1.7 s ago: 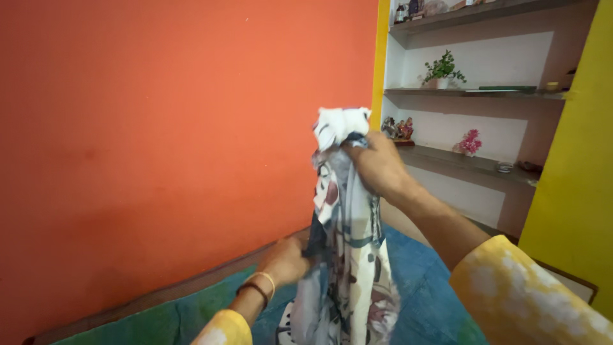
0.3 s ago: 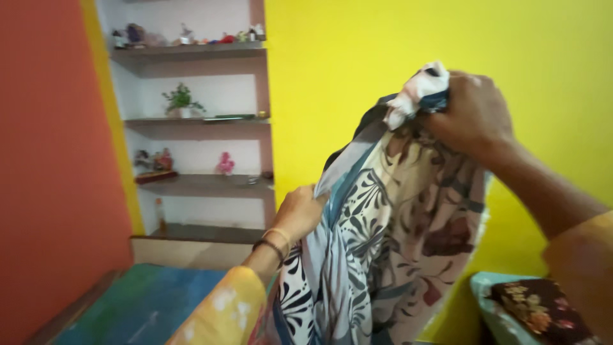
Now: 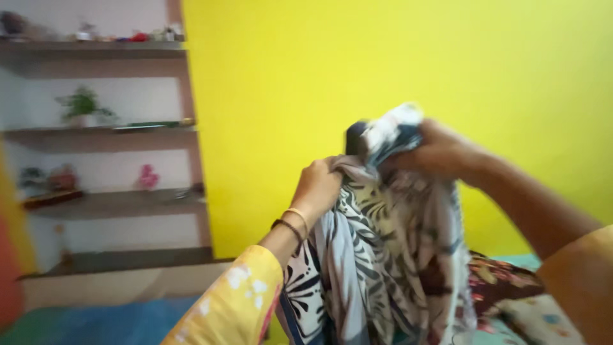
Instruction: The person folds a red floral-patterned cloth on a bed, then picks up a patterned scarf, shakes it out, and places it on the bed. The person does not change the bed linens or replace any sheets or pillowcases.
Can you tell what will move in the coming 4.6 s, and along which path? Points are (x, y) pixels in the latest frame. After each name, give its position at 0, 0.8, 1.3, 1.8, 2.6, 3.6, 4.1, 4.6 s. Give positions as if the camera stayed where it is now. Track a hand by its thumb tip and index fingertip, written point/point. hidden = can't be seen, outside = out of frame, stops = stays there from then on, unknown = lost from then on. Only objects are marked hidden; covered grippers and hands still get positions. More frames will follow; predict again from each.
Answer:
grey, blue and white patterned cloth: (378, 240) (494, 262) (520, 256) (471, 252) (447, 255) (452, 257) (488, 252) (491, 258)
left hand: (341, 166)/(346, 160) (414, 220)/(419, 215) (413, 216)/(404, 203) (357, 159)/(362, 159) (437, 217)/(430, 209) (461, 153)/(445, 155) (359, 259)/(354, 263) (352, 226)/(353, 226)
right hand: (381, 167)/(383, 150) (502, 182)/(509, 166) outside outside (486, 130)/(477, 129) (471, 160)/(466, 149) (592, 85)/(571, 84) outside

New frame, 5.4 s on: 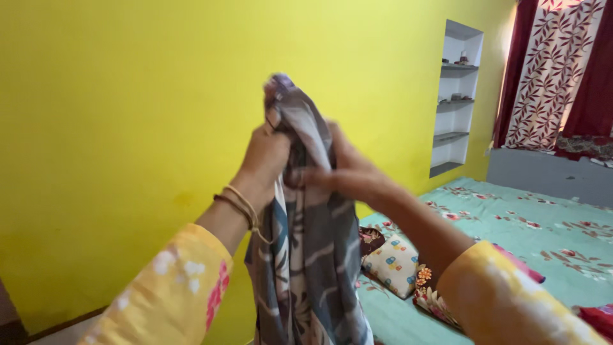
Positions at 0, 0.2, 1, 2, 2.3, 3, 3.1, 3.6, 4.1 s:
grey, blue and white patterned cloth: (306, 230) (283, 206) (283, 240) (139, 215) (24, 261) hidden hidden outside outside
left hand: (292, 134)/(303, 126) (267, 84)/(281, 79) (263, 177)/(256, 165) outside outside unknown
right hand: (297, 180)/(308, 130) (281, 258)/(276, 241) (282, 130)/(272, 110) (271, 250)/(267, 242) (186, 190)/(182, 186) unknown

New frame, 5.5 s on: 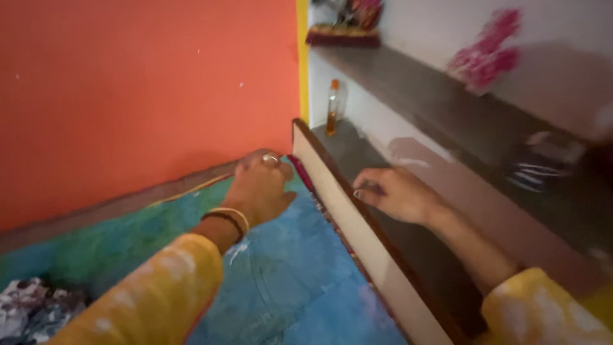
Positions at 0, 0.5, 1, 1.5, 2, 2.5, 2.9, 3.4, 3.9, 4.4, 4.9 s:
blue-green bed cover: (244, 287) (244, 287) (227, 262) (210, 270) (214, 237) (211, 232) (212, 241) (212, 232) (205, 230) (174, 279) (174, 279)
left hand: (293, 197)/(286, 175) (316, 273)/(309, 262) (354, 248)/(318, 250) (318, 248)/(314, 249) (326, 229)/(316, 231) (310, 194)/(285, 191) (307, 186)/(288, 185) (297, 183)/(293, 185) (309, 199)/(303, 188) (296, 250)/(288, 232) (327, 336)/(309, 308)
right hand: (361, 194)/(359, 185) (361, 264)/(358, 260) (349, 279)/(365, 264) (342, 295)/(341, 273) (330, 253)/(334, 235) (318, 230)/(317, 215) (320, 221)/(315, 207) (310, 232)/(311, 216) (313, 223)/(312, 208) (321, 244)/(324, 229) (358, 319)/(361, 296)

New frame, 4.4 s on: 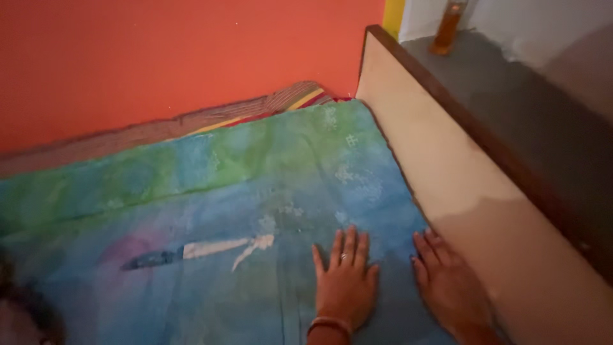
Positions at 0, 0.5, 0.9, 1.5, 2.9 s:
grey, blue and white patterned cloth: (24, 316) (24, 316) (24, 316) (24, 316) outside
left hand: (376, 267)/(363, 233) outside outside outside outside
right hand: (418, 262)/(422, 237) outside outside outside outside

